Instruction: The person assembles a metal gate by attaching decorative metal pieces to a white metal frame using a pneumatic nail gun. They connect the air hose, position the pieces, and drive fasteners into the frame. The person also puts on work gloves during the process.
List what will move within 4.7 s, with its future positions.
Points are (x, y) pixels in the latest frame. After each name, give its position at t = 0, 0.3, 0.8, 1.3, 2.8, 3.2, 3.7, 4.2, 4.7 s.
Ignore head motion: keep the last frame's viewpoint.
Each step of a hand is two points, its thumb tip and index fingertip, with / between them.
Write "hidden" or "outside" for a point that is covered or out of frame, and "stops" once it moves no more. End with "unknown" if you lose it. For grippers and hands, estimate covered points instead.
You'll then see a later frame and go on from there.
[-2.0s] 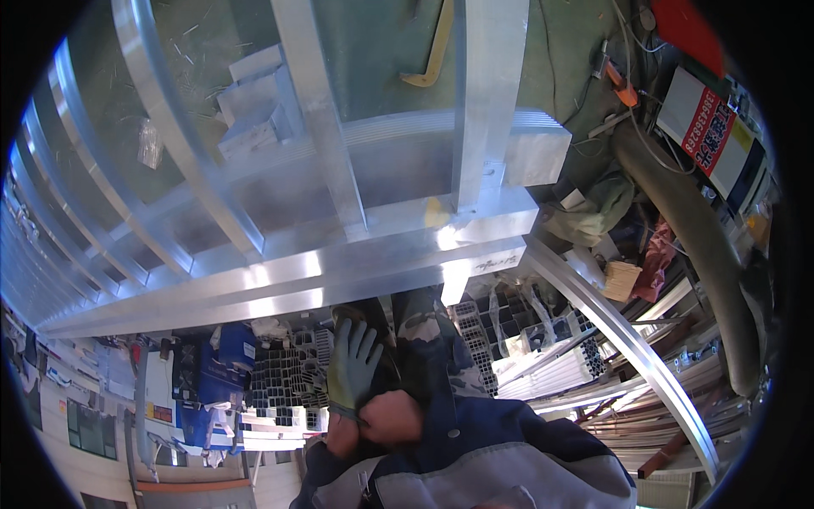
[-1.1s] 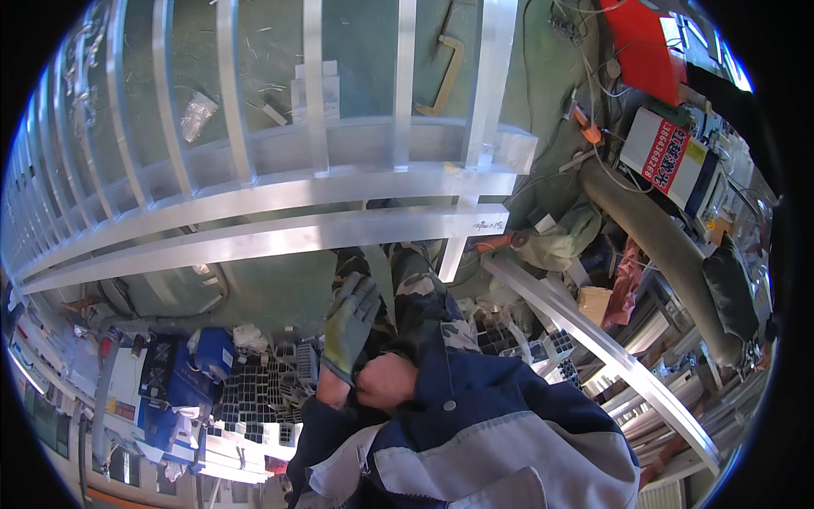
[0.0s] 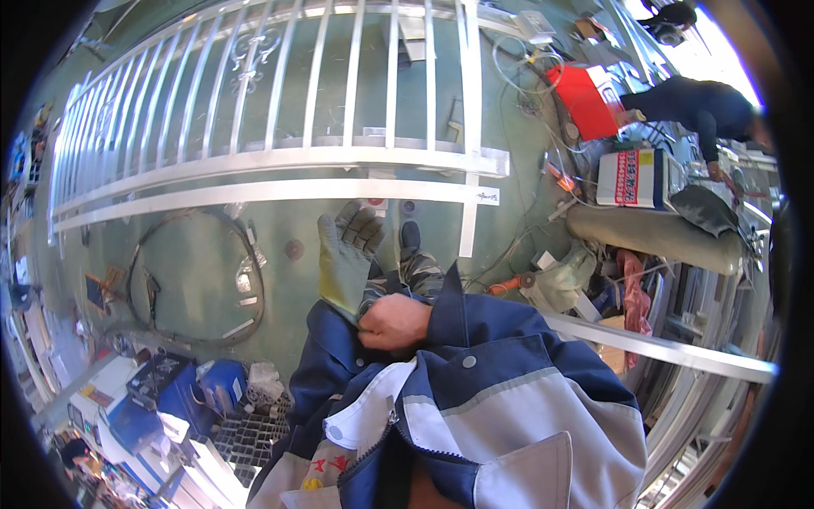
left hand: (318, 221)/(352, 207) (283, 261)/(311, 248) (355, 277)/(359, 259) (303, 305)/(311, 291) (263, 386)/(262, 378) (218, 375)/(228, 373) (220, 373)/(223, 370) (195, 387)/(198, 381) (185, 386)/(188, 380)
right hand: (364, 339)/(377, 334) (418, 200)/(404, 217) (389, 238)/(384, 222) (389, 322)/(351, 320) (247, 386)/(231, 388) (253, 357)/(245, 352) (210, 351)/(210, 349) (172, 351)/(175, 348) (161, 349)/(169, 350)

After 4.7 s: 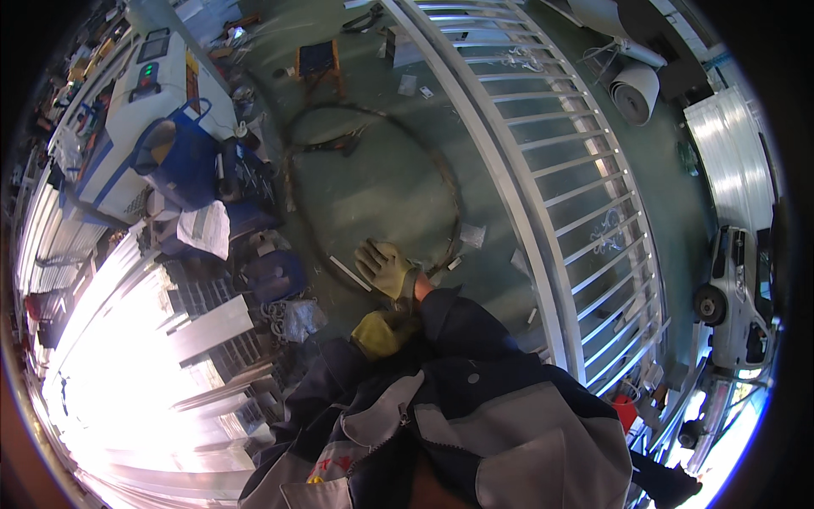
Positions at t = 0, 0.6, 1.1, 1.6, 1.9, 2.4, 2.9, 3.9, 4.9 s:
left hand: (415, 328)/(415, 325) (419, 225)/(417, 229) (412, 194)/(407, 205) (396, 156)/(388, 168) (401, 177)/(391, 182) (423, 221)/(416, 220) (454, 206)/(446, 204) (495, 288)/(491, 279) (464, 340)/(460, 335)
right hand: (384, 240)/(368, 240) (392, 146)/(374, 159) (395, 151)/(399, 162) (386, 240)/(382, 239) (361, 268)/(356, 266) (329, 273)/(327, 269) (350, 256)/(348, 255) (374, 284)/(378, 277) (352, 302)/(345, 297)

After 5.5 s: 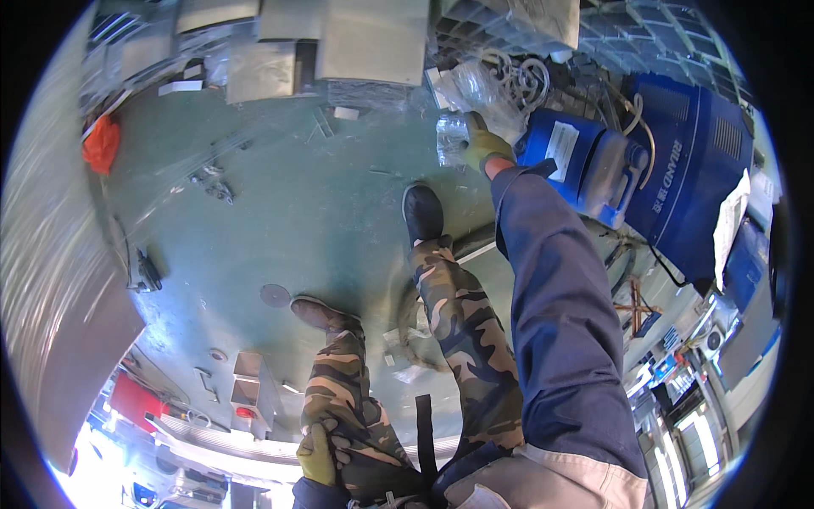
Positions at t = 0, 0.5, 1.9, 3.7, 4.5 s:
short aluminum square tube piece: hidden hidden (368, 224) (206, 398) (174, 361)
left hand: (314, 425)/(334, 427) (303, 420)/(325, 425) (398, 234)/(393, 226) (218, 401)/(225, 392) (179, 361)/(175, 342)
right hand: (464, 141)/(468, 119) (434, 90)/(443, 71) (404, 223)/(395, 190) unknown

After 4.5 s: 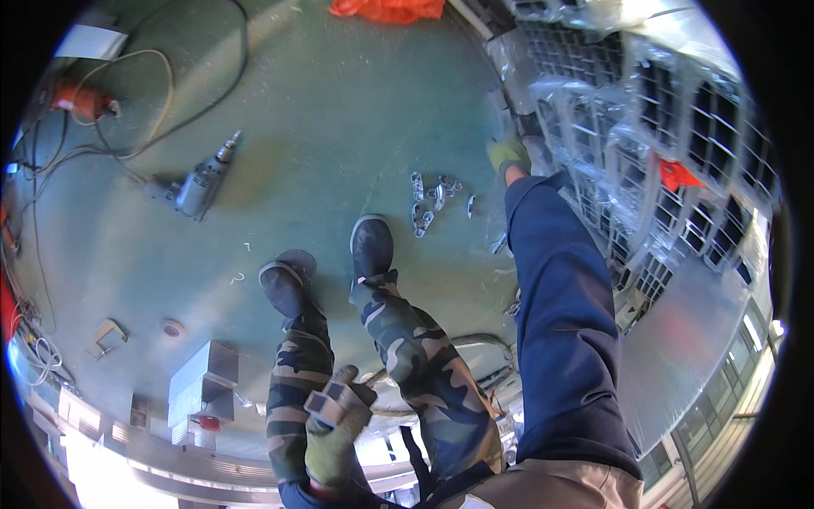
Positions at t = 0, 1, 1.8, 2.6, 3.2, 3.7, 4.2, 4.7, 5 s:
short aluminum square tube piece: (327, 407) (302, 264) (311, 416) (392, 495) (425, 491) (440, 484) (442, 491) (437, 497) (440, 497)
short aluminum square tube piece: hidden (332, 257) (338, 416) (397, 494) (420, 490) (435, 483) (436, 490) (430, 496) (434, 496)
short aluminum square tube piece: hidden hidden (406, 389) (349, 336) (263, 492) (204, 476) (187, 466) stops
left hand: (368, 412)/(366, 387) (338, 268)/(337, 262) (342, 435)/(356, 406) (401, 499)/(404, 487) (419, 493)/(419, 485) (432, 488)/(440, 477) (431, 497)/(437, 486) (424, 502)/(435, 495) (429, 501)/(436, 496)
right hand: (490, 139)/(512, 118) (361, 295)/(355, 258) (410, 412)/(398, 366) (365, 365)/(352, 315) (285, 502)/(256, 482) (218, 482)/(202, 470) (197, 471)/(179, 460) (196, 473)/(177, 461) (192, 469)/(172, 457)

